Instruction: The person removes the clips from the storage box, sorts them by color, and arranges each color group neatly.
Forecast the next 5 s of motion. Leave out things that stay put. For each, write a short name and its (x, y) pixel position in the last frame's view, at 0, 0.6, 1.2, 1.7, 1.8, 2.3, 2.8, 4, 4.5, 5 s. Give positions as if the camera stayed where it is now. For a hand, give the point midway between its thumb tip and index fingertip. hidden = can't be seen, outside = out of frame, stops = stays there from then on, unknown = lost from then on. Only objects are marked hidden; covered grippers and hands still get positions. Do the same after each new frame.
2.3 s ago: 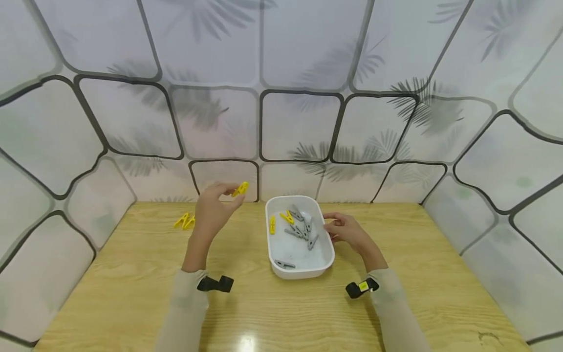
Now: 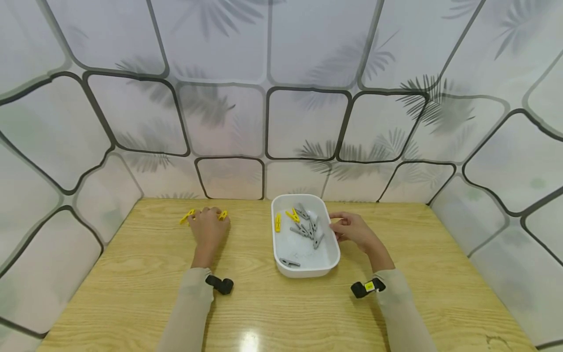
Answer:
yellow clip: (293, 215) (293, 215) (293, 215) (293, 215) (293, 215) (293, 215) (295, 218) (292, 219) (296, 215) (300, 200)
left hand: (225, 214) (225, 211) (247, 198) (288, 196) (291, 200) (295, 208) (294, 211) (288, 218) (291, 216) (296, 202)

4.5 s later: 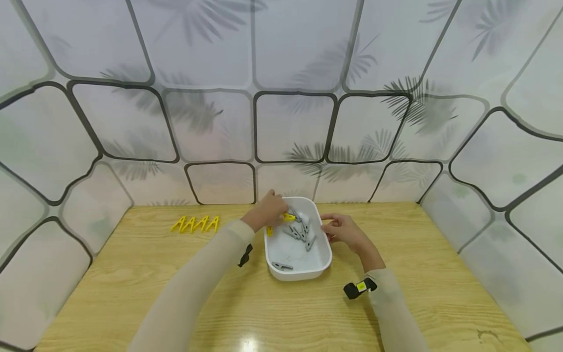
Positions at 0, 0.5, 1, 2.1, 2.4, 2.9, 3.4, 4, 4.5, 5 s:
yellow clip: (289, 217) (291, 203) (288, 189) (230, 192) (226, 199) (226, 212) (227, 215) (227, 219) stops
left hand: (283, 218) (288, 205) (284, 192) (231, 198) (228, 204) (228, 215) (227, 219) (227, 223) stops

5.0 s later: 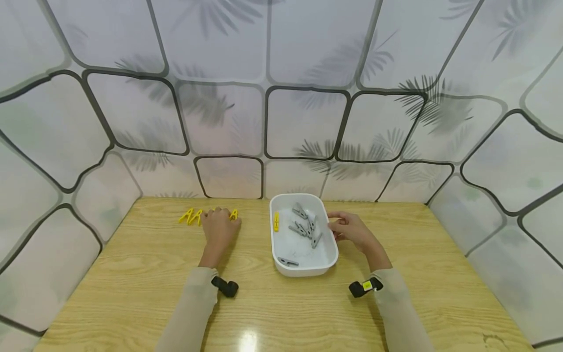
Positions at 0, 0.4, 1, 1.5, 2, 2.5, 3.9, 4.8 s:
left hand: (236, 218) (236, 218) (237, 214) (237, 212) (252, 204) (279, 208) (279, 212) (280, 215)

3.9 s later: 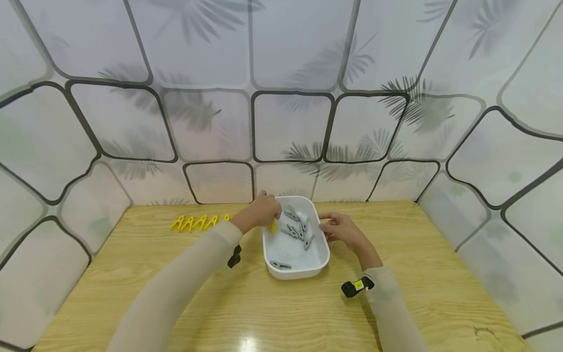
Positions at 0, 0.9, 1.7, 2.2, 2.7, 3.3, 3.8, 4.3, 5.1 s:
yellow clip: (274, 227) (275, 226) (275, 225) (276, 226) (277, 225) (280, 221) (286, 213) (277, 202) (241, 187)
left hand: (269, 215) (272, 218) (271, 218) (273, 218) (273, 218) (273, 219) (276, 215) (271, 204) (240, 191)

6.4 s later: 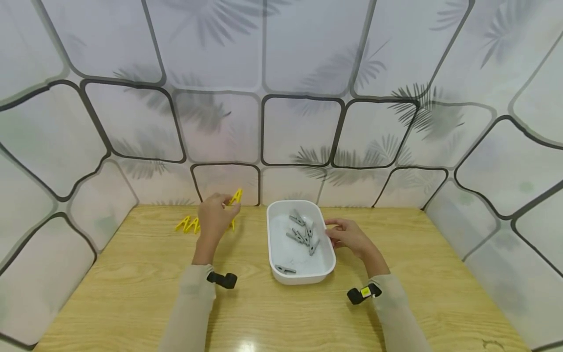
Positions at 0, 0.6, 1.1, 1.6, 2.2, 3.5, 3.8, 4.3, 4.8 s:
yellow clip: (237, 198) (239, 208) (241, 214) stops
left hand: (236, 201) (240, 211) (242, 216) (241, 225) (240, 224) (240, 225) (240, 225) (240, 225) (242, 219)

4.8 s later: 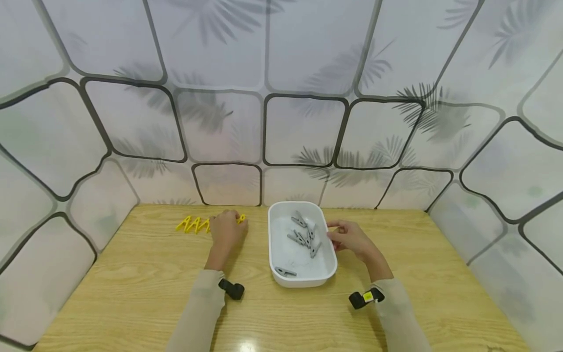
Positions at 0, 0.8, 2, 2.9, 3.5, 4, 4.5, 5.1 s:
left hand: (243, 219) (261, 204) (292, 231) (292, 236) (288, 239) (287, 238) (289, 243) (290, 233)

